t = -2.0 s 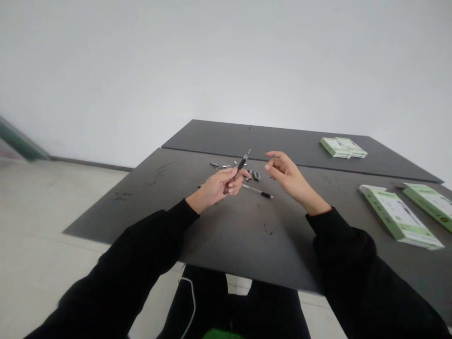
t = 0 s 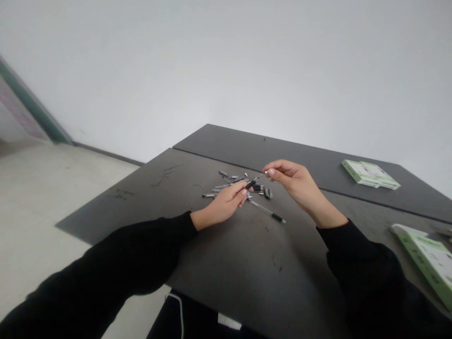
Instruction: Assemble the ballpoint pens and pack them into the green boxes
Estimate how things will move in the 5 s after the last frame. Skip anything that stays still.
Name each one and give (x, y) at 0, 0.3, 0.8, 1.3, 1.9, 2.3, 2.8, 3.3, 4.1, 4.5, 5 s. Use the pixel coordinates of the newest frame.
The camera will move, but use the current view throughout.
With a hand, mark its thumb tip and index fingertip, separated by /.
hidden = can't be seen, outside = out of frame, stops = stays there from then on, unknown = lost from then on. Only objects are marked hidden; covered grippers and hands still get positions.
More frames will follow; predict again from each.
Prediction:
left hand: (248, 190)/(251, 195) (249, 190)/(252, 194) (250, 191)/(253, 193) (252, 190)/(249, 193) (248, 183)/(245, 191) (244, 179)/(245, 190) (246, 182)/(244, 187) (248, 185)/(249, 194) (244, 179)/(249, 195) (248, 182)/(246, 194) (244, 182)/(245, 192)
right hand: (266, 170)/(264, 171) (261, 176)/(261, 175) (264, 173)/(264, 172) (257, 176)/(255, 177) (260, 174)/(263, 174) (257, 176)/(258, 176) (258, 174)/(258, 174) (259, 174)/(260, 177) (260, 171)/(261, 174) (258, 173)/(259, 176) (275, 189)/(275, 191)

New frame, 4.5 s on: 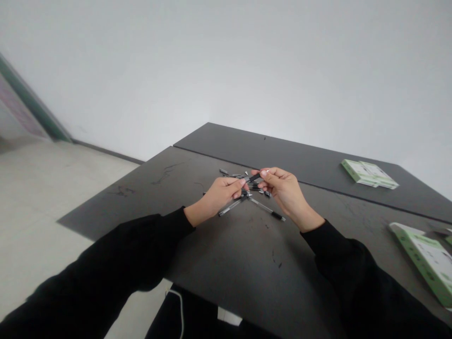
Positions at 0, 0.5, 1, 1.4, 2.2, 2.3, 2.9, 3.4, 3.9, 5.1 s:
clear ballpoint pen with black grip: (249, 182) (245, 181) (248, 188) (250, 190) (253, 192) (253, 192) (268, 188) (367, 214) (362, 230) (362, 230)
clear ballpoint pen with black grip: (268, 210) (268, 210) (268, 210) (268, 210) (268, 210) (268, 210) (268, 210) (268, 210) (268, 210) (225, 157)
small silver pen tip: (262, 172) (262, 171) (267, 180) (268, 183) (269, 185) (269, 187) hidden hidden hidden hidden
clear pen cap with black clip: hidden (274, 190) (283, 184) (281, 177) (276, 183) (274, 186) (284, 177) (359, 200) (349, 210) (349, 210)
left hand: (249, 180)/(247, 192) (245, 180)/(245, 190) (247, 187)/(247, 197) (249, 189)/(248, 199) (250, 189)/(251, 201) (251, 191)/(251, 201) (259, 188)/(257, 203) (239, 185)/(240, 194) (238, 186)/(240, 195) (222, 161)/(229, 161)
right hand: (259, 172)/(259, 174) (275, 188)/(275, 189) (285, 188)/(279, 184) (282, 176)/(283, 175) (274, 182)/(276, 180) (271, 183)/(273, 183) (260, 186)/(255, 189) (354, 212)/(361, 221) (299, 204)/(300, 199) (251, 186)/(243, 189)

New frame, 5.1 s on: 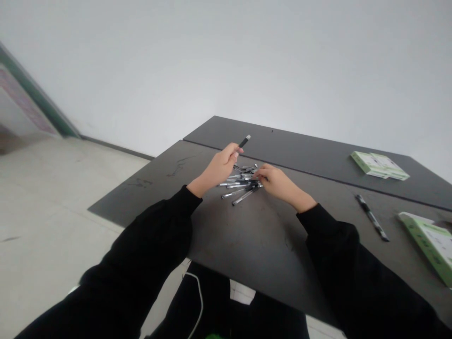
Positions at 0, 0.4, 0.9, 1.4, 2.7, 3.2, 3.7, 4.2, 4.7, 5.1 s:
clear ballpoint pen with black grip: (238, 149) (243, 158) (242, 159) (236, 155) (253, 166) (249, 165) (244, 162) (256, 175) stops
thin black ink refill: hidden hidden (265, 166) (259, 151) (263, 155) hidden hidden hidden hidden hidden
clear pen cap with black clip: hidden hidden (279, 184) (279, 184) (279, 184) (279, 184) (256, 173) hidden hidden hidden
left hand: (236, 153)/(242, 153) (241, 161)/(244, 166) (249, 165)/(248, 164) (244, 158)/(246, 165) (256, 168)/(259, 179) (251, 166)/(254, 176) (258, 165)/(259, 171) (265, 180)/(264, 188) (263, 179)/(262, 189) (260, 180)/(260, 190)
right hand: (262, 177)/(254, 180) (263, 180)/(259, 181) (275, 166)/(271, 170) (283, 155)/(289, 144) (275, 161)/(272, 159) (280, 186)/(286, 191) (253, 172)/(257, 176) (268, 171)/(266, 167) (268, 171)/(265, 169) (265, 170)/(263, 171)

